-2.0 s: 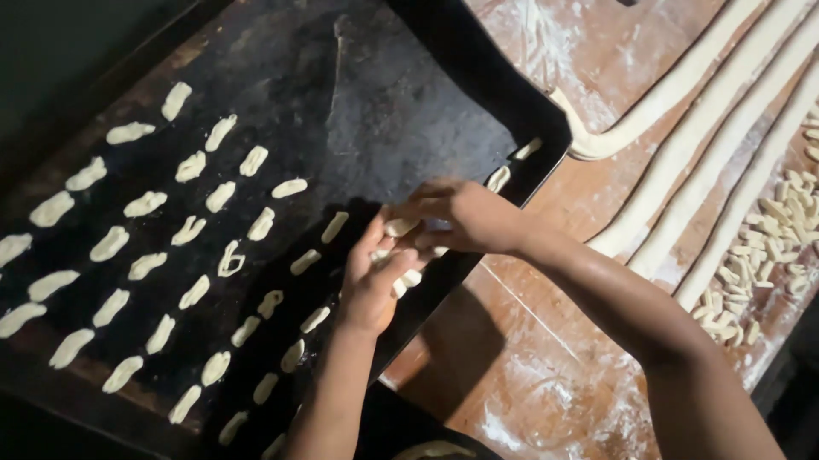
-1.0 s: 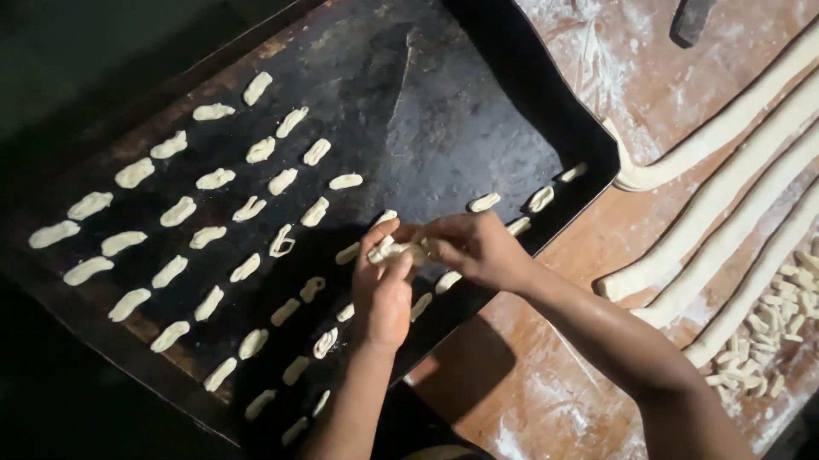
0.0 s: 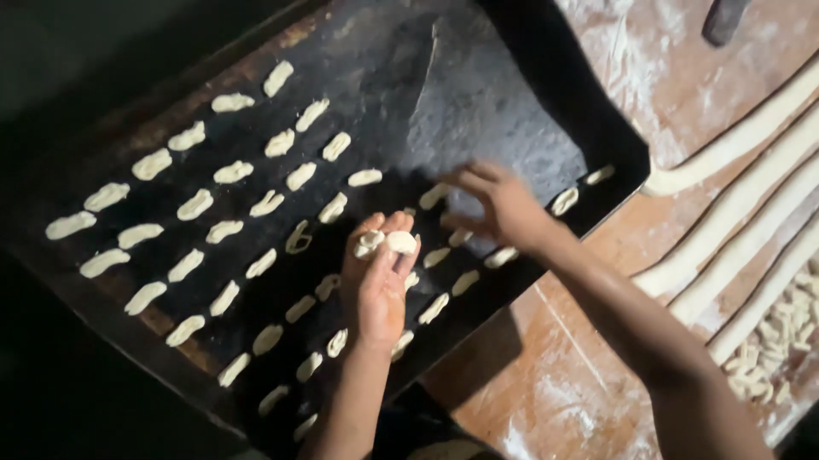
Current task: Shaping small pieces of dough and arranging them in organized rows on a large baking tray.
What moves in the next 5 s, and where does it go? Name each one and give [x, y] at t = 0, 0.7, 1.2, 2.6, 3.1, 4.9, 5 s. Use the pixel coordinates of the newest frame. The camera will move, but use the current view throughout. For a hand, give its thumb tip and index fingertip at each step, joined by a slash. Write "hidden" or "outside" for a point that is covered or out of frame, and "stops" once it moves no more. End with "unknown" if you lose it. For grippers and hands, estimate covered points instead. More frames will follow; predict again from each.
handful of dough pieces: [385, 243] [374, 227] [385, 219] hidden hidden hidden hidden
small dough piece: [401, 241] [461, 172] [487, 176] stops
small dough piece: hidden hidden hidden [408, 155] [454, 137] hidden hidden
left hand: [387, 245]/[382, 216] [370, 226]/[379, 197] [361, 222]/[381, 185] [383, 180]/[402, 154] [438, 155]/[433, 142] unknown
right hand: [454, 228]/[438, 186] [475, 182]/[458, 173] [410, 246]/[400, 204] [420, 184]/[404, 146] [462, 144]/[450, 137] [692, 429]/[715, 409] [695, 428]/[720, 394]

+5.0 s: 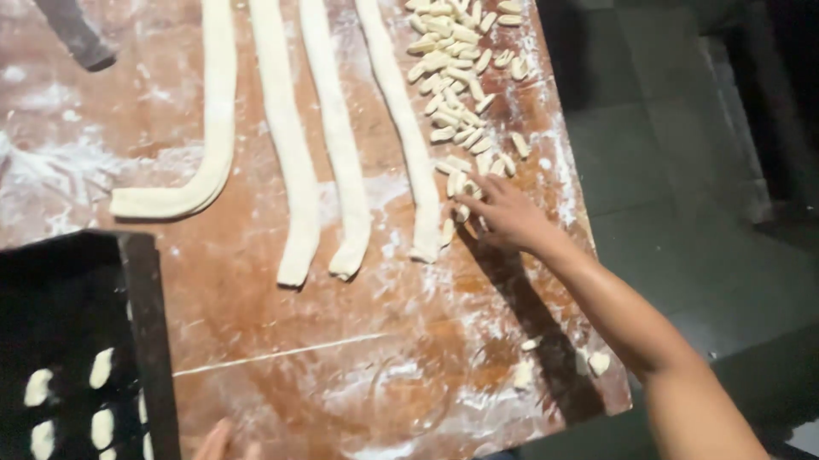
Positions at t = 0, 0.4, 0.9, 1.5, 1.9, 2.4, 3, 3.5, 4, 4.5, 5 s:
handful of dough pieces: [463, 194] [463, 193] [313, 323] outside outside outside outside outside outside outside outside
right hand: [484, 232]/[460, 193] [481, 213]/[457, 187] [327, 345]/[297, 300] outside outside outside outside outside outside outside outside

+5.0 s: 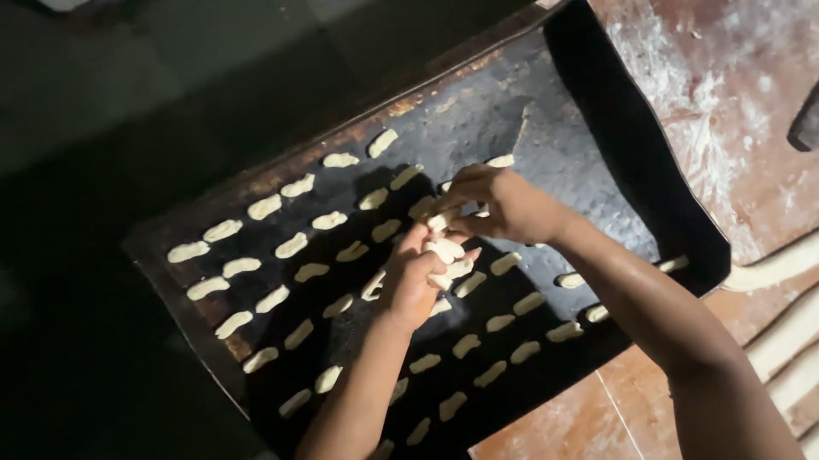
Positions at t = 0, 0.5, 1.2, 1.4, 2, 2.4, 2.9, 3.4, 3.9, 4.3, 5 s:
handful of dough pieces: [447, 261] [430, 254] [413, 249] [415, 258] [430, 270] [412, 254] hidden hidden hidden hidden hidden
small dough piece: [439, 221] [453, 156] [440, 151] stops
small dough piece: hidden hidden [454, 192] [482, 140] stops
small dough piece: hidden hidden hidden hidden [426, 253] [442, 137] [423, 121] stops
small dough piece: hidden hidden hidden hidden hidden hidden [426, 224] [470, 95] [473, 97] [447, 92] [447, 92]
small dough piece: hidden hidden hidden hidden hidden hidden [435, 264] [436, 243] [416, 268] [417, 265] [638, 250]
left hand: [438, 262]/[453, 208] [419, 257]/[419, 196] [402, 263]/[407, 199] [405, 272]/[407, 208] [424, 268]/[410, 186] [416, 248]/[396, 190] [432, 242]/[404, 170] [426, 222]/[422, 189] [400, 256]/[399, 224] [402, 254]/[401, 220] [504, 366]/[490, 289]
right hand: [457, 228]/[439, 204] [470, 173]/[456, 149] [475, 202]/[470, 189] [494, 148]/[485, 134] [449, 259]/[422, 235] [453, 157]/[441, 142] [452, 190]/[438, 167] [481, 109]/[474, 91] [483, 110]/[466, 89] [484, 147]/[481, 129] [630, 266]/[622, 251]

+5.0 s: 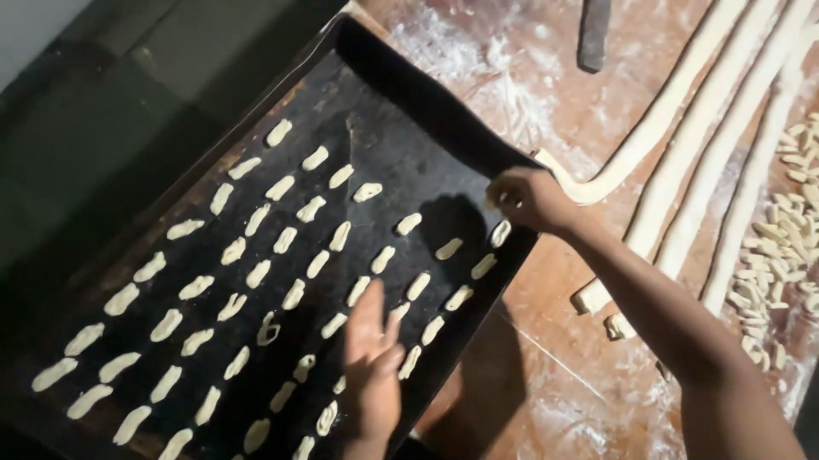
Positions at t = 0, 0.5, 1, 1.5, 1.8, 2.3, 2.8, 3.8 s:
handful of dough pieces: hidden hidden hidden hidden hidden [776, 308] [806, 312] [478, 345]
left hand: [396, 355]/[373, 289] outside/[263, 422] outside/[285, 427] [349, 437]/[330, 392] [447, 412]/[454, 385] [583, 459]/[571, 421] [710, 407]/[696, 383] [479, 340]/[472, 316]
right hand: [501, 215]/[489, 205] [499, 192]/[494, 183] [496, 189]/[486, 182] [529, 257]/[522, 224] [606, 437]/[602, 399] [765, 318]/[781, 289] [788, 320]/[786, 303] [540, 253]/[522, 242]

